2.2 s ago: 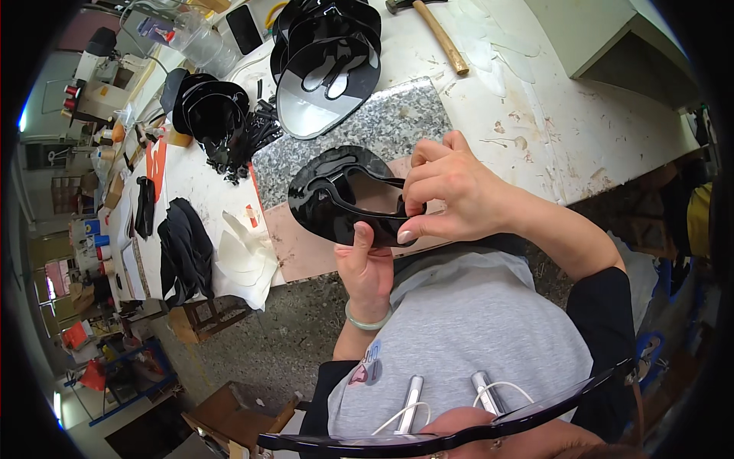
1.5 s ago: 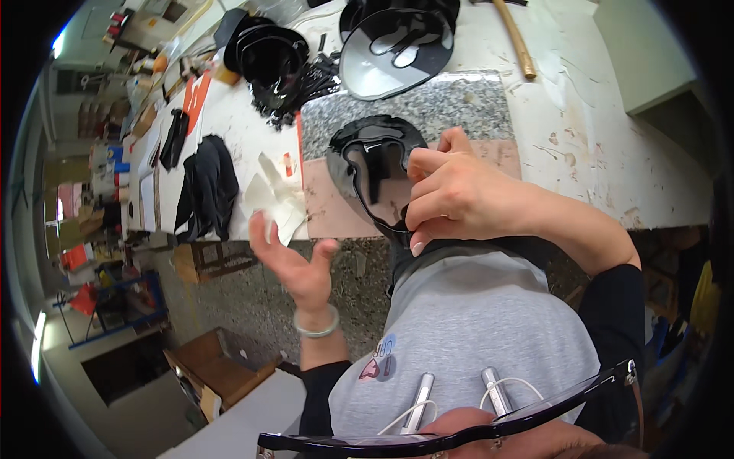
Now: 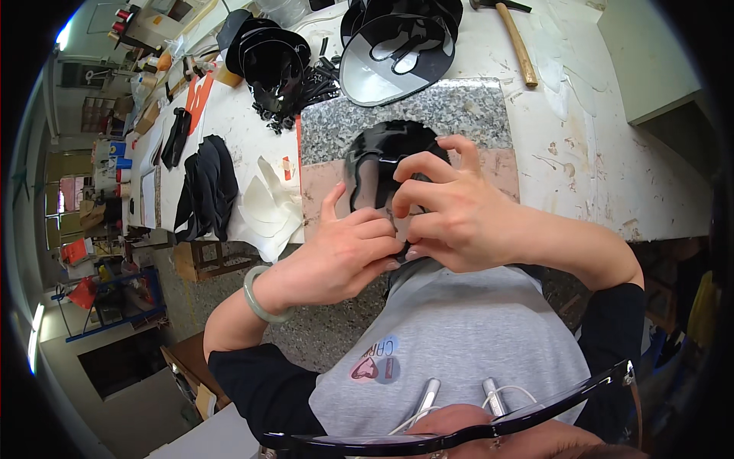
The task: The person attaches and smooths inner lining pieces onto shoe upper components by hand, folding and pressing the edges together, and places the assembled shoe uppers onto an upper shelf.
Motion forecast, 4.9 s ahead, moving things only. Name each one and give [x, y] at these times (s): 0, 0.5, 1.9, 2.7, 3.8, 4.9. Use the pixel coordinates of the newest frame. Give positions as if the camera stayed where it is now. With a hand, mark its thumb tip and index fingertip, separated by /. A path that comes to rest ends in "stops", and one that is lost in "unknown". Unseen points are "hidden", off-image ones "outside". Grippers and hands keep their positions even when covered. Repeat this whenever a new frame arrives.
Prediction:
black patent shoe upper with lining: [388, 184] [382, 202] [476, 194] [484, 212] [475, 229] [484, 211]
left hand: [396, 266]/[393, 254] [373, 281]/[370, 271] [436, 227]/[436, 221] [455, 237]/[440, 229] [462, 234]/[446, 235] [461, 189]/[456, 206]
right hand: [420, 252]/[425, 243] [412, 259]/[411, 242] [483, 229]/[495, 220] [494, 226]/[502, 219] [485, 220]/[495, 216] [491, 235]/[507, 224]

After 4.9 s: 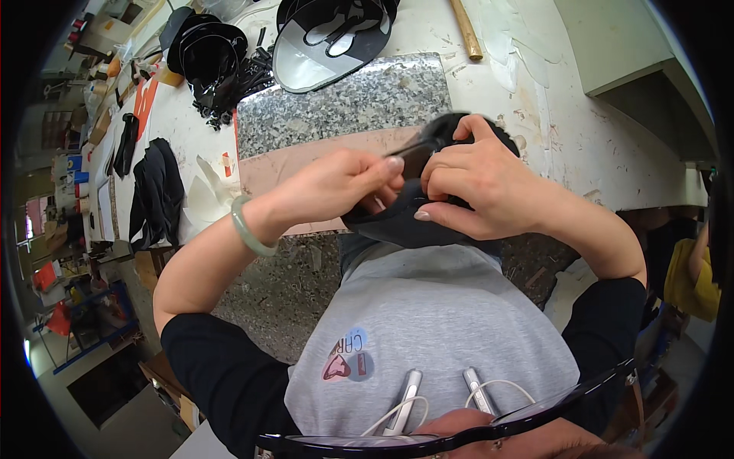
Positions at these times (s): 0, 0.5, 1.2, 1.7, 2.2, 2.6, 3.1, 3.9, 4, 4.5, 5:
black patent shoe upper with lining: [422, 189] [415, 189] [404, 190] [406, 194] [385, 182] [368, 172] [361, 173] [364, 169] [366, 171] [361, 169] [351, 172]
left hand: [395, 168]/[394, 187] [393, 242]/[393, 235] [393, 225]/[382, 221] [396, 228]/[376, 230] [322, 166]/[331, 181] [337, 154]/[322, 153] [319, 162]/[298, 175] [320, 165]/[293, 168] [329, 162]/[299, 157] [332, 159]/[297, 154] [287, 198]/[307, 187]
right hand: [431, 214]/[448, 202] [434, 208]/[453, 201] [413, 207]/[433, 198] [419, 216]/[434, 207] [427, 172]/[415, 110] [388, 150]/[378, 105] [385, 177]/[356, 165] [414, 187]/[396, 129] [414, 190]/[396, 152] [394, 200]/[371, 184] [418, 139]/[412, 118]

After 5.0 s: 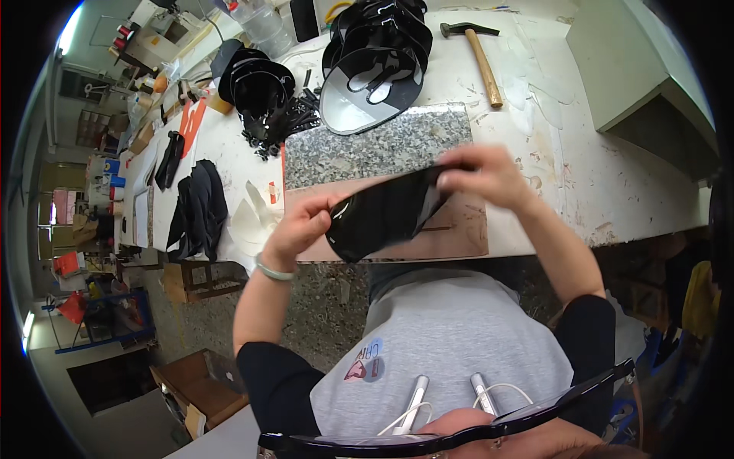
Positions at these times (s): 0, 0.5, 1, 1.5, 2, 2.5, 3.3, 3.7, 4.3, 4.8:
black patent shoe upper with lining: [387, 210] [419, 148] [409, 139] [400, 167] [399, 188] [401, 174] [454, 120] [430, 119] [411, 146] [420, 152]
left hand: [333, 227]/[349, 220] [390, 163]/[425, 146] [443, 208]/[445, 175] [450, 244]/[453, 231] [429, 250]/[438, 236] [430, 252]/[432, 244] [457, 136]/[458, 120] [435, 157]/[443, 144] [379, 129]/[400, 137] [393, 169]/[400, 128]
right hand: [443, 184]/[438, 166] [447, 207]/[450, 175] [467, 185]/[452, 169] [490, 233]/[481, 196] [458, 244]/[456, 238] [455, 247]/[453, 241] [495, 121]/[478, 105] [455, 192]/[460, 163] [430, 190]/[442, 176] [448, 173]/[453, 154]

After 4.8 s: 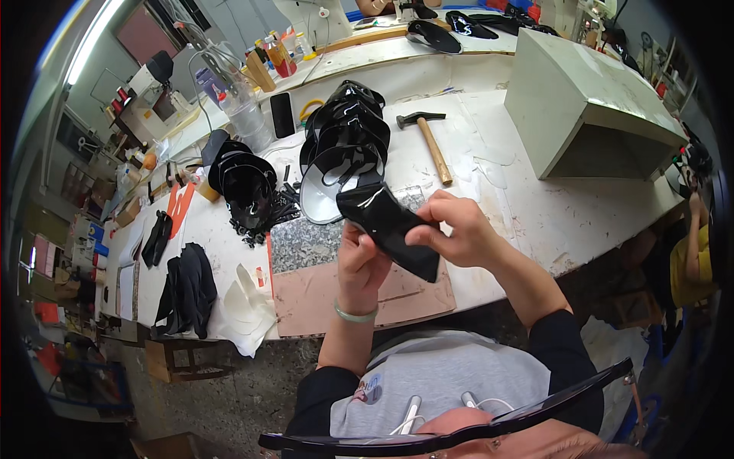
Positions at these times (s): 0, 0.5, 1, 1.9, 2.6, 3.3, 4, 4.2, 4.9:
black patent shoe upper with lining: [388, 227] [395, 242] [392, 260] [395, 242] [417, 211] [420, 216] [434, 223] [434, 224] [358, 263]
left hand: [368, 242]/[371, 210] [404, 268]/[405, 254] [405, 282]/[408, 269] [355, 234]/[338, 213] [411, 256]/[407, 234] [412, 257]/[408, 247] [439, 267]/[425, 252] [431, 267]/[422, 254] [396, 305]/[392, 292]
right hand: [411, 241]/[414, 226] [439, 279]/[442, 273] [429, 291]/[436, 284] [413, 221]/[405, 224] [422, 207]/[420, 189] [434, 242]/[424, 211] [467, 231]/[445, 205] [477, 236]/[443, 211] [416, 295]/[411, 289]

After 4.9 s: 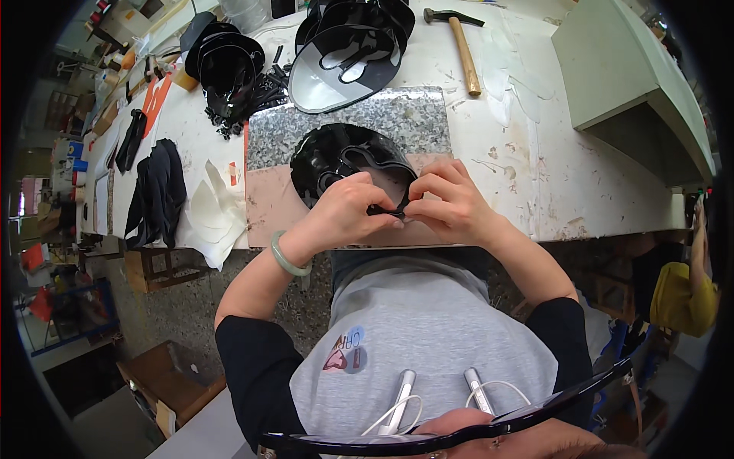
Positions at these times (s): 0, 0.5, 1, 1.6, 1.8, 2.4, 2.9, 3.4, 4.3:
black patent shoe upper with lining: [351, 168] [351, 174] [350, 174] [347, 174] [348, 177] [342, 182] [331, 185] [350, 194] [405, 176]
left hand: [390, 227]/[388, 209] [398, 216]/[397, 212] [397, 217]/[395, 215] [398, 216]/[398, 213] [400, 236]/[399, 222] [363, 239]/[371, 232] [347, 248]/[345, 240] [347, 259]/[344, 246] [333, 106]/[352, 113]
right hand: [416, 219]/[413, 211] [423, 219]/[418, 215] [424, 223]/[417, 220] [417, 223]/[418, 221] [418, 225]/[418, 222] [407, 227]/[393, 216] [369, 244]/[369, 235] [375, 243]/[377, 229] [403, 108]/[402, 109]

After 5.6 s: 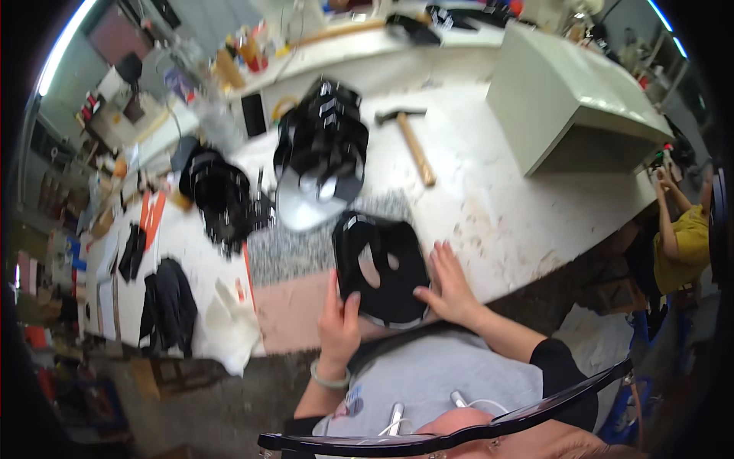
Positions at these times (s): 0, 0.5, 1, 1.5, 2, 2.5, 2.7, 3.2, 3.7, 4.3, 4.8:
black patent shoe upper with lining: [382, 267] [353, 209] [354, 224] [386, 162] [364, 262] [361, 270] [364, 265] [369, 260] [369, 266] stops
left hand: [354, 298]/[331, 271] [312, 241]/[301, 217] [316, 251]/[311, 233] [344, 263]/[334, 237] [350, 280]/[355, 265] [346, 282]/[321, 260] [356, 281]/[352, 265] [367, 257]/[369, 253] [390, 292]/[347, 251] [385, 285]/[341, 237] [379, 285]/[331, 240]
right hand: [419, 293]/[433, 253] [412, 223]/[411, 203] [409, 233]/[410, 212] [430, 224]/[423, 208] [387, 269]/[384, 249] [371, 273]/[369, 264] [381, 271]/[371, 266] [403, 303]/[393, 299] [400, 267]/[387, 267] [379, 258]/[371, 249] [371, 260]/[371, 254]

